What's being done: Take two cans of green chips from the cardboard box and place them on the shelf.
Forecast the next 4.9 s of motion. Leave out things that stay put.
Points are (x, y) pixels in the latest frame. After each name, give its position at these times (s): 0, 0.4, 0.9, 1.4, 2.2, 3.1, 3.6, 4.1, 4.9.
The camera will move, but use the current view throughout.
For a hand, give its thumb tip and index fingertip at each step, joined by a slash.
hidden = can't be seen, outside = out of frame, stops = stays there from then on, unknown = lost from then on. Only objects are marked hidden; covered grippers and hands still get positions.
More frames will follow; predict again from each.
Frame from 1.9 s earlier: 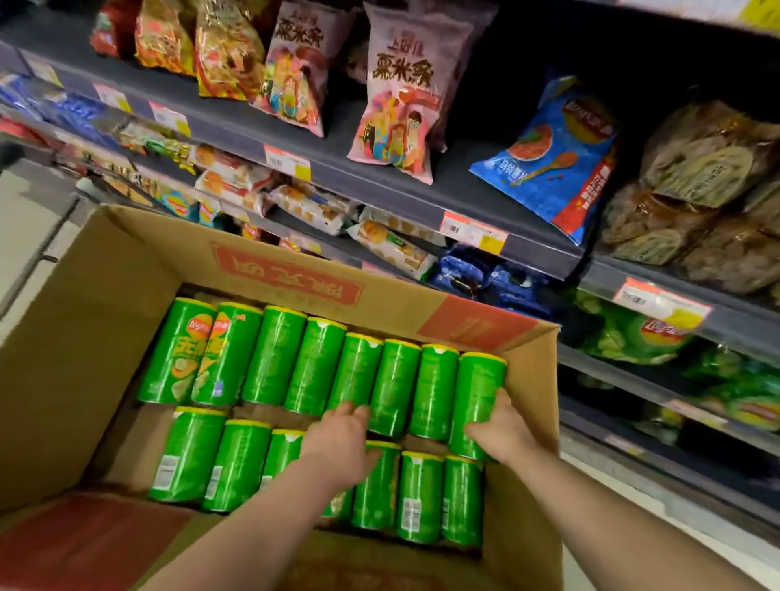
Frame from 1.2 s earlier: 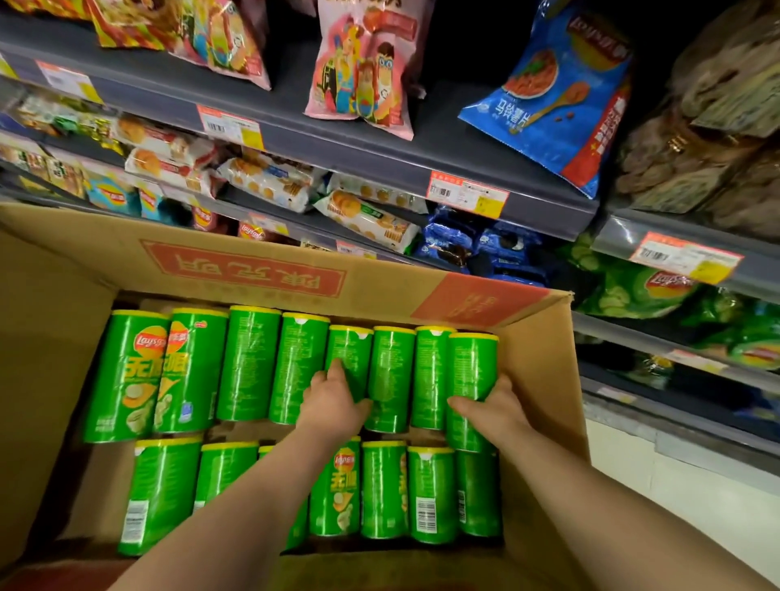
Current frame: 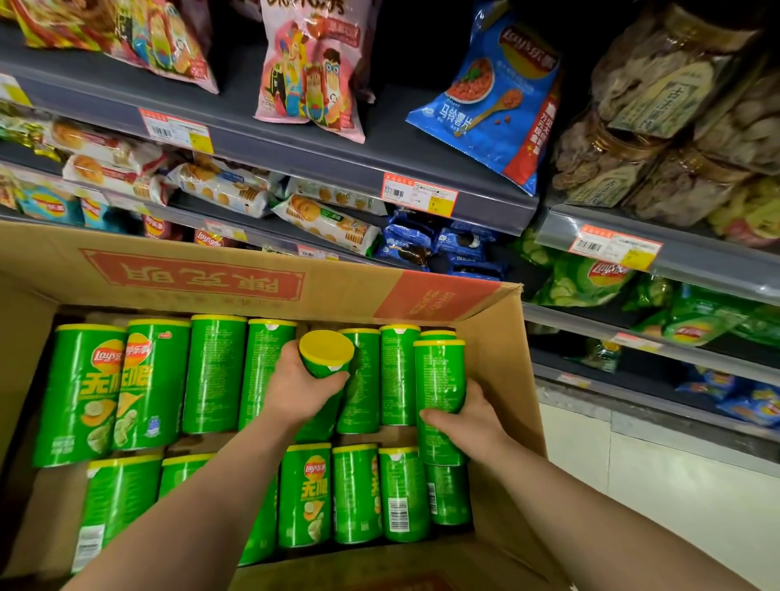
green Lay's chip can: (322, 384) (330, 381) (396, 401) (572, 411) outside hidden hidden outside outside
green Lay's chip can: (440, 400) (441, 403) (479, 393) (685, 423) outside hidden hidden hidden outside
left hand: (345, 376)/(307, 347) (349, 401)/(310, 358) (430, 387)/(379, 356) (618, 399)/(568, 360) outside unknown
right hand: (421, 410)/(444, 379) (421, 416)/(444, 383) (456, 404)/(485, 363) (669, 444)/(684, 389) outside unknown

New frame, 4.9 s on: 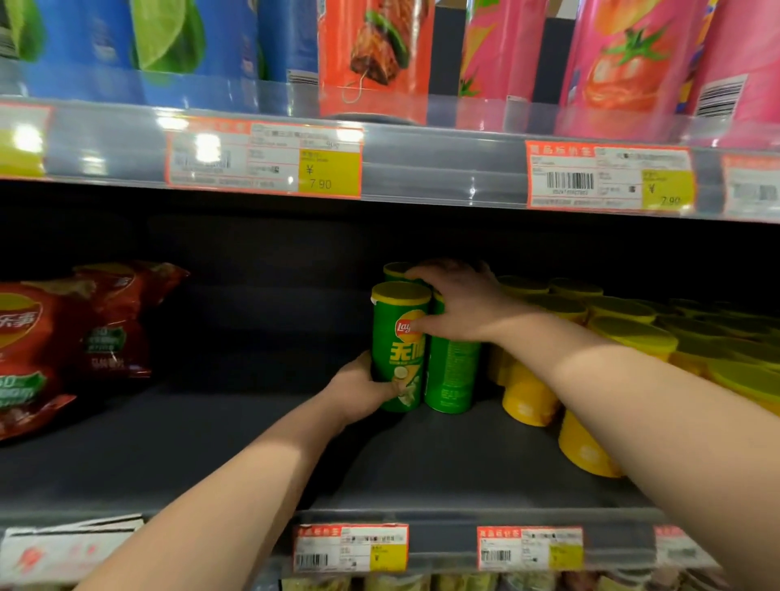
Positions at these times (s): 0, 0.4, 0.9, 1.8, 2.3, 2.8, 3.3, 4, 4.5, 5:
green Lay's chip can: (453, 359) (453, 359) (453, 359) (456, 349) (455, 345) (458, 341) stops
left hand: (407, 385)/(391, 355) (381, 420)/(356, 384) (380, 419)/(361, 383) (380, 419)/(361, 385) (380, 419)/(361, 385) (381, 418)/(361, 385) (381, 418)/(361, 385) (381, 418)/(361, 385) (380, 418)/(361, 384) (390, 434)/(373, 399)
right hand: (405, 319)/(399, 263) (390, 320)/(381, 276) (384, 312)/(386, 274) (440, 320)/(436, 283) (451, 314)/(447, 274) (438, 306)/(456, 257) (452, 310)/(452, 263) (406, 311)/(408, 273) (402, 316)/(406, 281) (412, 369)/(406, 307)

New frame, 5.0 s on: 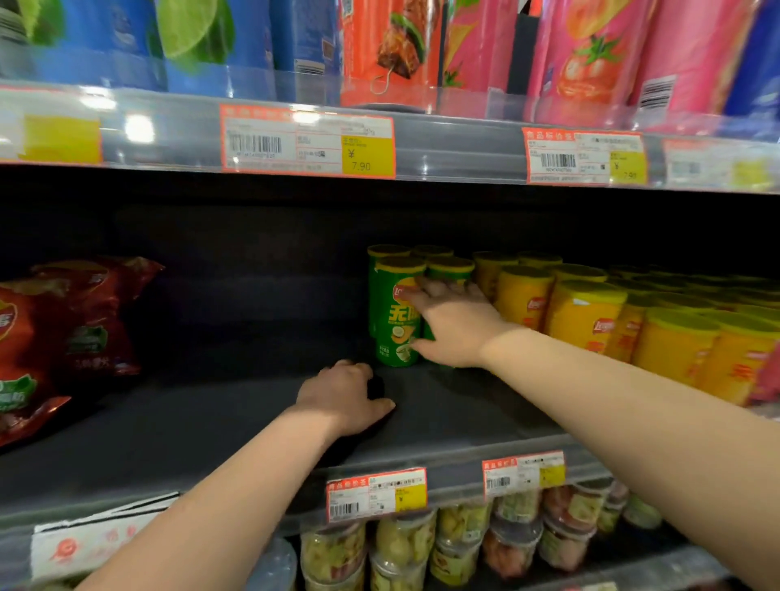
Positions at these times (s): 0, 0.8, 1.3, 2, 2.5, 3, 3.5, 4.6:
left hand: (393, 399)/(371, 372) outside/(358, 584) outside unknown
right hand: (410, 338)/(398, 283) (391, 563)/(388, 520) outside outside unknown

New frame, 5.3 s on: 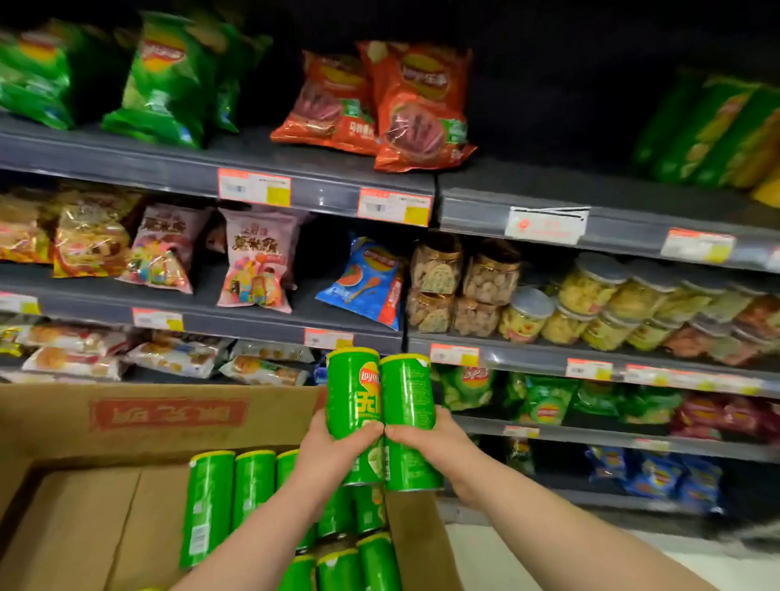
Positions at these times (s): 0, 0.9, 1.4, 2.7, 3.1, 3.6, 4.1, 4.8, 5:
green Lay's chip can: (355, 414) outside outside (739, 151) (731, 150) stops
green Lay's chip can: (409, 422) outside outside outside (762, 167) (778, 163) (772, 163) (769, 162) (765, 162)
left hand: (388, 427)/(352, 411) outside/(777, 412) outside (741, 175)/(719, 139) (729, 178)/(706, 144) (725, 180)/(702, 146) (727, 178)/(699, 145) (726, 180)/(694, 145) (724, 186)/(699, 145)
right hand: (374, 435)/(401, 413) outside outside outside (757, 175)/(775, 154) outside outside outside outside

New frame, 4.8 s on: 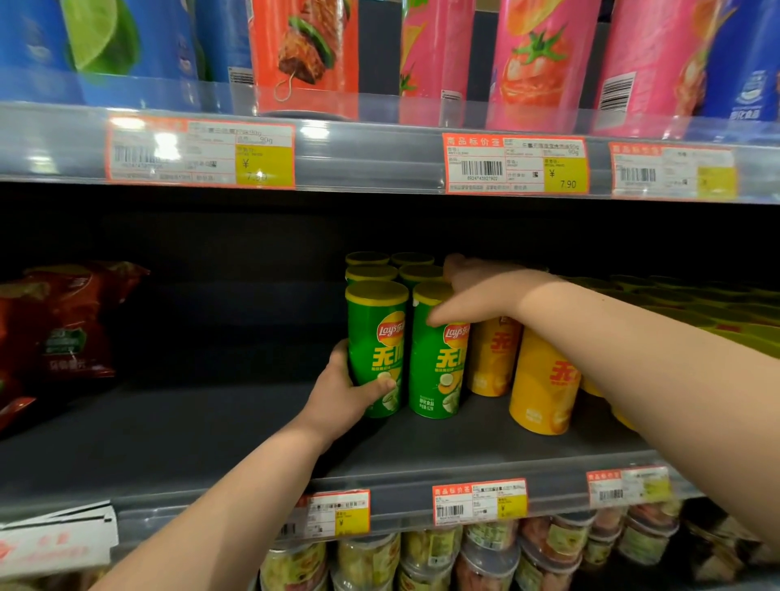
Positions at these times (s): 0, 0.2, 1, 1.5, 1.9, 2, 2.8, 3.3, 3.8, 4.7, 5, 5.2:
left hand: (392, 380)/(363, 337) (393, 387)/(365, 338) (392, 386)/(369, 342) (392, 382)/(365, 338) (390, 379)/(364, 338) (390, 380)/(364, 337) (392, 384)/(362, 340) (372, 414)/(360, 377) (340, 530)/(337, 476) unknown
right hand: (421, 313)/(440, 257) (422, 326)/(441, 261) (428, 325)/(439, 264) (427, 320)/(438, 263) (427, 316)/(437, 260) (427, 315)/(437, 260) (428, 318)/(437, 268) (432, 356)/(437, 291) (375, 519)/(382, 464) outside unknown

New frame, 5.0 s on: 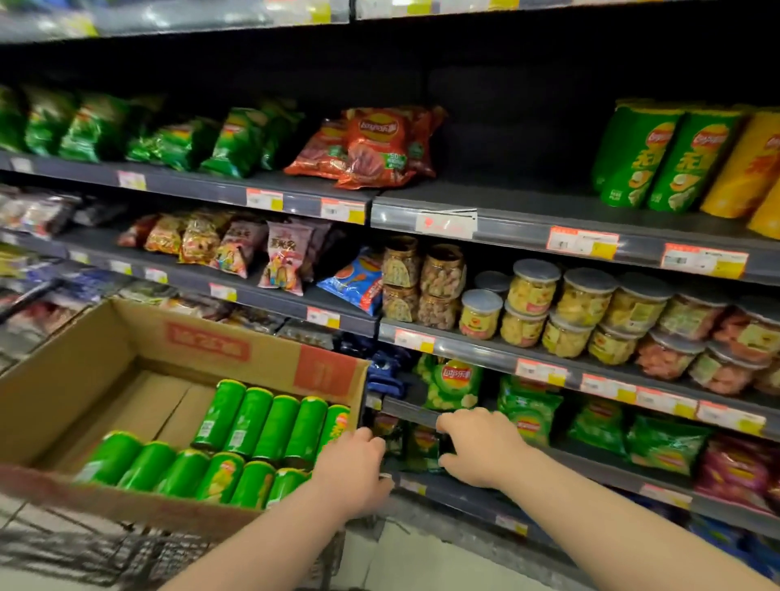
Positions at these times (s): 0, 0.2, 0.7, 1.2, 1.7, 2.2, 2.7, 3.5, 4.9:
green Lay's chip can: (219, 414) (219, 414) (219, 414) (219, 414) (221, 411) (215, 411) (256, 389) (479, 379) (582, 179)
green Lay's chip can: (249, 422) (249, 422) (249, 422) (249, 422) (247, 422) (246, 417) (290, 396) (533, 398) (703, 168)
left hand: (392, 476)/(377, 450) (319, 467)/(309, 442) (212, 438)/(208, 421) (218, 429)/(214, 403) (229, 423)/(205, 410) (225, 414)/(208, 414) (267, 394)/(256, 390) (500, 388)/(483, 372) (600, 177)/(583, 170)
right hand: (439, 447)/(436, 422) (365, 441)/(365, 417) (263, 425)/(272, 410) (245, 431)/(258, 418) (226, 431)/(261, 422) (233, 425)/(253, 419) (267, 398)/(298, 397) (505, 396)/(531, 388) (675, 176)/(720, 155)

